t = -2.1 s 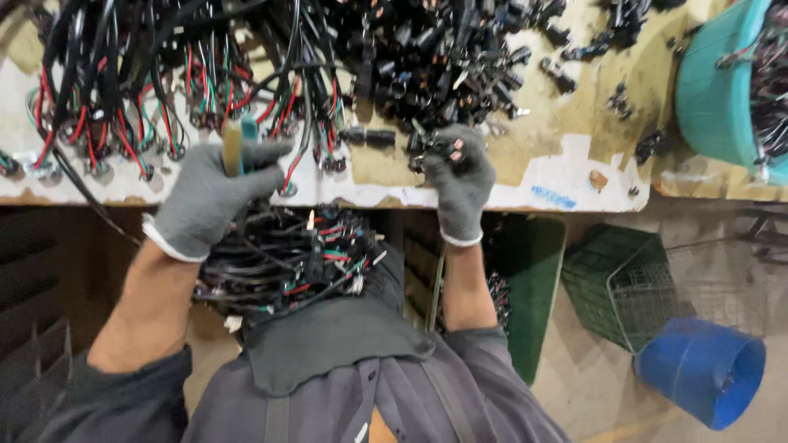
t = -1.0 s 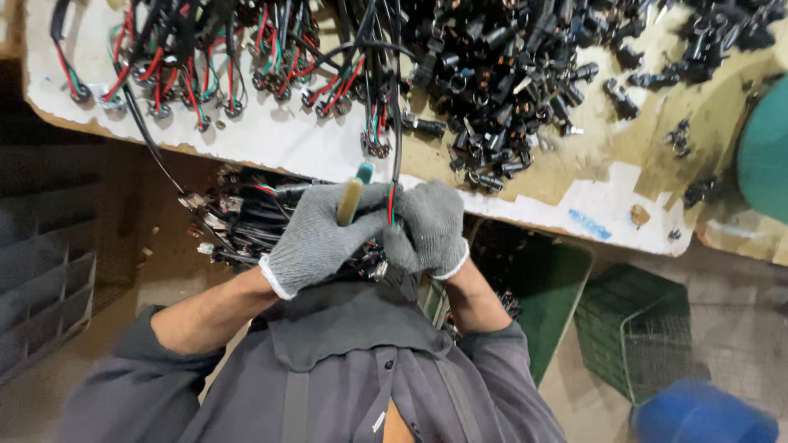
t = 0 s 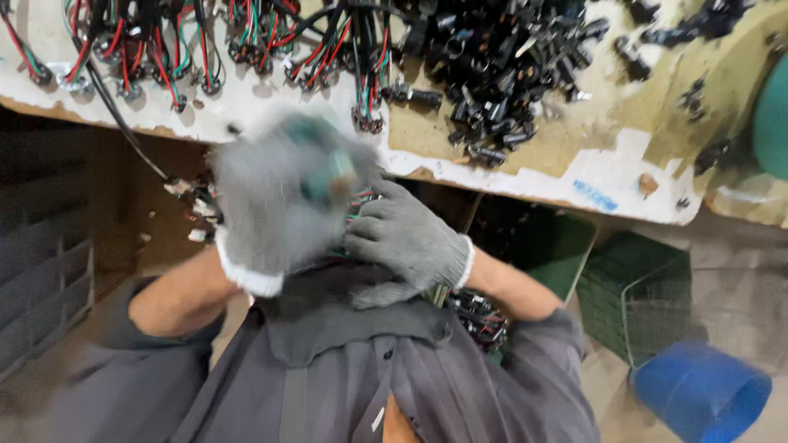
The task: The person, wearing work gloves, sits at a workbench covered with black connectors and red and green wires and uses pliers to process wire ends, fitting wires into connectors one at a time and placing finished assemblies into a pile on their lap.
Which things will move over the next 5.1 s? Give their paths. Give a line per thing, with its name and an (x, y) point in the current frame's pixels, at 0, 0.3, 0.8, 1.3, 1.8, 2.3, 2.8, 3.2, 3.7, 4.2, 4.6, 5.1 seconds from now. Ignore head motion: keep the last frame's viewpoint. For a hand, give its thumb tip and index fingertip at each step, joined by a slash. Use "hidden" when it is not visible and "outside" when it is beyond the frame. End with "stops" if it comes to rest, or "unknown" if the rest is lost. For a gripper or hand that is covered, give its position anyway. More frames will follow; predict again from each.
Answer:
teal and yellow handled pliers: (323, 166) (375, 105) (245, 104) (283, 129) (280, 140) (323, 149) (270, 113) (299, 132) (220, 103) (273, 119) (337, 171) (221, 218)
black key switch connector: (421, 98) (417, 98) (470, 115) (410, 188) (391, 201) (402, 203) (421, 193) (409, 186) (406, 186) (402, 186) (392, 206) (362, 230)
black cable with red and green wires: hidden hidden hidden (311, 77) (318, 90) (327, 93) (306, 78) (321, 68) (318, 93) (313, 85) (375, 136) (351, 170)
left hand: (369, 198)/(339, 185) (375, 114)/(359, 115) (286, 122)/(276, 115) (285, 134)/(272, 126) (302, 142)/(290, 132) (332, 158)/(333, 146) (276, 124)/(276, 110) (294, 135)/(306, 112) (262, 113)/(251, 82) (284, 132)/(278, 129) (366, 209)/(370, 193) (322, 241)/(306, 208)
right hand: (375, 294)/(365, 246) (418, 110)/(436, 79) (449, 119)/(465, 100) (396, 199)/(403, 195) (361, 203)/(384, 193) (370, 200)/(391, 192) (396, 183)/(415, 186) (380, 170)/(402, 165) (375, 192)/(399, 177) (373, 181)/(395, 170) (359, 244)/(375, 181) (342, 244)/(360, 211)

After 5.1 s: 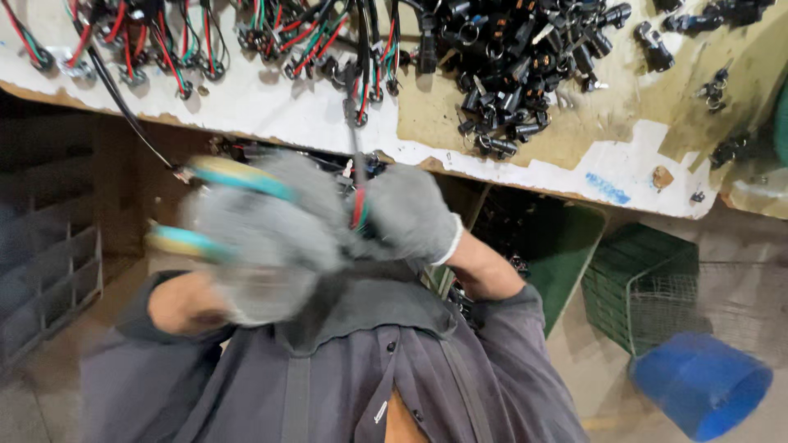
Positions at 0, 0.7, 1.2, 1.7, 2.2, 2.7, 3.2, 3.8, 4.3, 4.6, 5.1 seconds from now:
teal and yellow handled pliers: (224, 212) (317, 91) (303, 93) (313, 141) (347, 155) (294, 225) (342, 116) (337, 107) (273, 115) (345, 157) (318, 285)
black key switch connector: (427, 53) (430, 50) (466, 100) (399, 181) (402, 198) hidden hidden hidden hidden hidden hidden
black key switch connector: hidden hidden hidden hidden hidden hidden hidden (541, 55) (394, 164) (400, 201) (384, 220)
black cable with red and green wires: hidden (353, 57) (337, 67) (375, 101) (396, 116) (356, 119) hidden hidden hidden hidden hidden
black cable with red and green wires: hidden hidden hidden hidden hidden hidden (364, 76) (353, 61) (379, 121) (419, 122) (357, 134)
left hand: (328, 236)/(312, 201) (336, 108)/(333, 102) (306, 109)/(316, 84) (362, 181)/(372, 143) (386, 183)/(393, 155) (368, 274)/(377, 259) (357, 121)/(342, 116) (337, 139)/(338, 119) (330, 172)/(340, 131) (389, 179)/(395, 149) (385, 296)/(393, 280)
right hand: (347, 235)/(366, 202) (406, 48)/(439, 48) (449, 112)/(473, 73) (378, 187)/(381, 154) (379, 236)/(379, 155) (351, 239)/(350, 206) (424, 170)/(421, 140) (521, 59)/(542, 39) (369, 180)/(386, 150) (371, 235)/(377, 157) (356, 239)/(354, 212)

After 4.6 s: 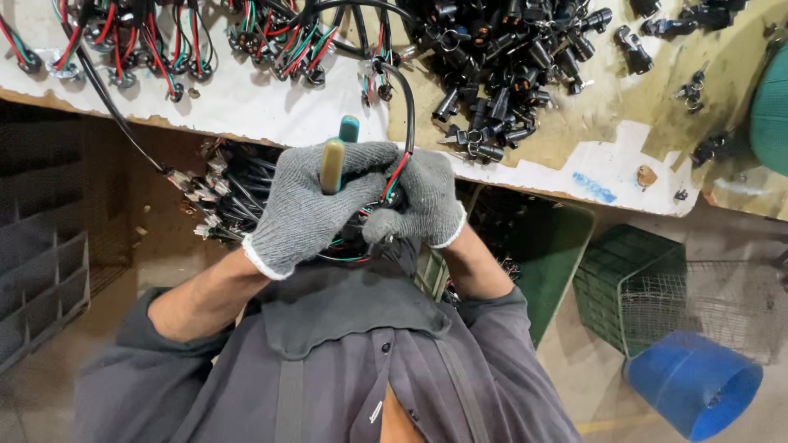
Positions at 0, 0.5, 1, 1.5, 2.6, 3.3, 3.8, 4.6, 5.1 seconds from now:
teal and yellow handled pliers: (337, 158) (312, 284) (275, 54) (298, 122) (176, 130) (278, 38) (302, 114) (257, 91) (347, 171)
black key switch connector: (392, 201) (376, 221) (364, 237) hidden hidden hidden hidden hidden hidden
black key switch connector: (447, 105) (447, 105) (447, 105) (452, 103) (372, 197) hidden hidden hidden hidden
black key switch connector: hidden hidden hidden hidden hidden hidden hidden (437, 146) (390, 199)
black cable with red and green wires: (409, 123) (349, 136) (301, 235) hidden hidden hidden hidden hidden hidden
black cable with red and green wires: hidden hidden hidden (323, 74) (360, 103) (322, 196) hidden hidden hidden
black cable with red and green wires: hidden hidden hidden hidden hidden hidden (335, 61) (373, 74) (402, 109)
left hand: (381, 179)/(387, 150) (379, 294)/(387, 278) (301, 62)/(284, 63) (295, 143)/(300, 118) (275, 163)/(257, 121) (291, 58)/(259, 46) (317, 131)/(313, 123) (308, 135)/(312, 106) (385, 189)/(395, 157)
right hand: (364, 235)/(369, 158) (349, 240)/(347, 213) (364, 241)/(369, 223) (448, 141)/(432, 112) (334, 220)/(348, 179) (362, 268)/(348, 252) (458, 101)/(483, 80) (409, 165)/(410, 136) (356, 226)/(362, 167)

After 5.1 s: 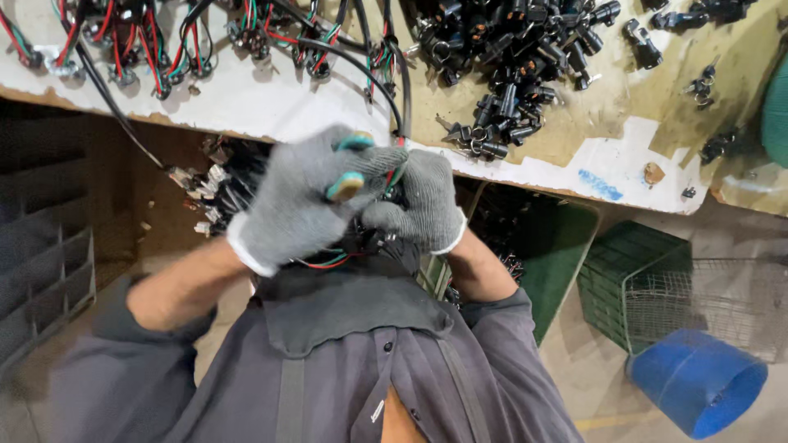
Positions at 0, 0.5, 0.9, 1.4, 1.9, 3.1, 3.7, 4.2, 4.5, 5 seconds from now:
teal and yellow handled pliers: (348, 169) (382, 382) (305, 46) (315, 111) (340, 116) (179, 122) (303, 37) (283, 108) (292, 103) (255, 81)
black key switch connector: hidden hidden hidden (440, 56) (477, 129) (390, 199) (334, 219) hidden hidden hidden
black key switch connector: hidden hidden hidden hidden hidden (453, 70) (453, 70) (453, 70) (440, 55) (394, 174)
black cable with red and green wires: (405, 105) (301, 179) hidden hidden hidden hidden hidden hidden hidden hidden
black cable with red and green wires: hidden hidden (342, 9) (369, 57) (367, 56) (409, 129) (272, 236) hidden hidden hidden
black cable with red and green wires: hidden hidden hidden hidden hidden hidden hidden (306, 54) (309, 45) (341, 52)
left hand: (387, 186)/(398, 154) (422, 360)/(429, 341) (329, 69)/(300, 65) (316, 119)/(309, 112) (345, 135)/(332, 126) (296, 165)/(291, 121) (324, 62)/(297, 58) (299, 129)/(291, 115) (293, 128)/(302, 103) (319, 137)/(324, 92)
right hand: (357, 224)/(364, 164) (353, 253)/(359, 236) (384, 186)/(382, 156) (428, 66)/(452, 53) (448, 118)/(467, 105) (353, 215)/(373, 182) (360, 283)/(367, 242) (406, 195)/(419, 176) (420, 61)/(449, 47) (357, 174)/(380, 153)

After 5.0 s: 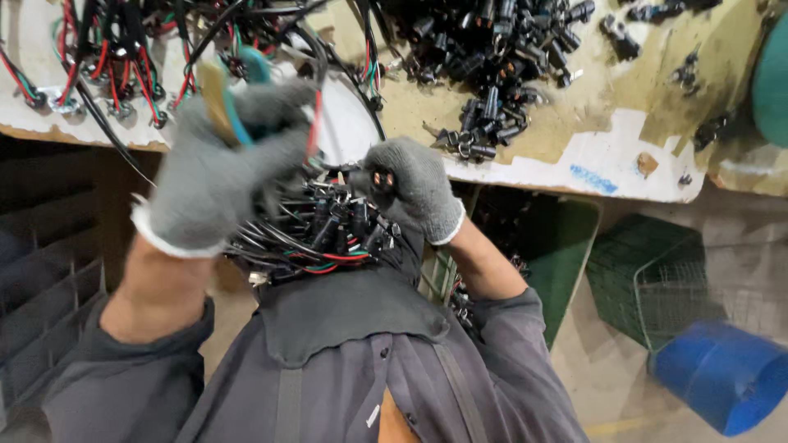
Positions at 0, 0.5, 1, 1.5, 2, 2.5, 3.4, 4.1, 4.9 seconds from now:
teal and yellow handled pliers: (238, 101) (332, 140) (339, 157) (345, 159) (322, 148) (312, 118) (312, 137) (381, 129) (387, 122)
black key switch connector: (382, 181) (379, 185) (379, 203) (387, 205) (387, 202) (407, 152) (378, 195) hidden hidden
black cable with red and green wires: (319, 68) (339, 74) (341, 104) (350, 106) (358, 109) (332, 67) (349, 101) hidden hidden
left hand: (303, 149)/(306, 107) (370, 167)/(381, 132) (369, 197)/(360, 180) (368, 197)/(353, 184) (365, 184)/(346, 175) (313, 135)/(300, 130) (352, 171)/(325, 167) (409, 165)/(360, 147) (400, 152)/(379, 136)
right hand: (347, 184)/(367, 161) (347, 213)/(369, 183) (354, 224)/(349, 180) (365, 243)/(371, 186) (358, 231)/(365, 175) (382, 155)/(412, 148) (347, 222)/(352, 179) (344, 312)/(346, 265) (461, 164)/(482, 146)

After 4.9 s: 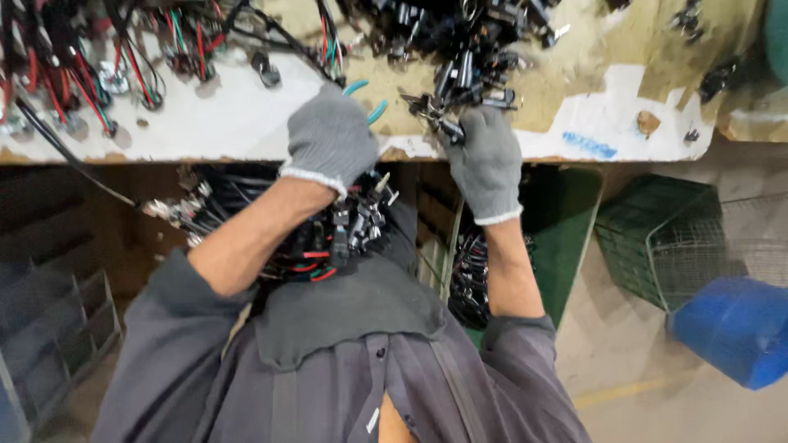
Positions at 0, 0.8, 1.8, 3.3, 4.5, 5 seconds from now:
teal and yellow handled pliers: (362, 103) (261, 118) (285, 159) (267, 99) (362, 359) (285, 72)
black key switch connector: (448, 127) (460, 94) (356, 192) hidden hidden hidden
black key switch connector: hidden hidden hidden (364, 156) (318, 229) hidden
black cable with red and green wires: hidden (283, 69) (344, 101) hidden hidden hidden
black cable with red and green wires: hidden hidden hidden (299, 48) (254, 175) hidden
left hand: (378, 134)/(355, 119) (287, 130)/(282, 116) (335, 190)/(339, 163) (267, 129)/(252, 123) (374, 337)/(383, 321) (311, 90)/(302, 93)
right hand: (445, 142)/(463, 120) (426, 86)/(453, 49) (337, 241)/(322, 157) (331, 160)/(367, 148) (332, 234)/(332, 221) (400, 108)/(393, 83)

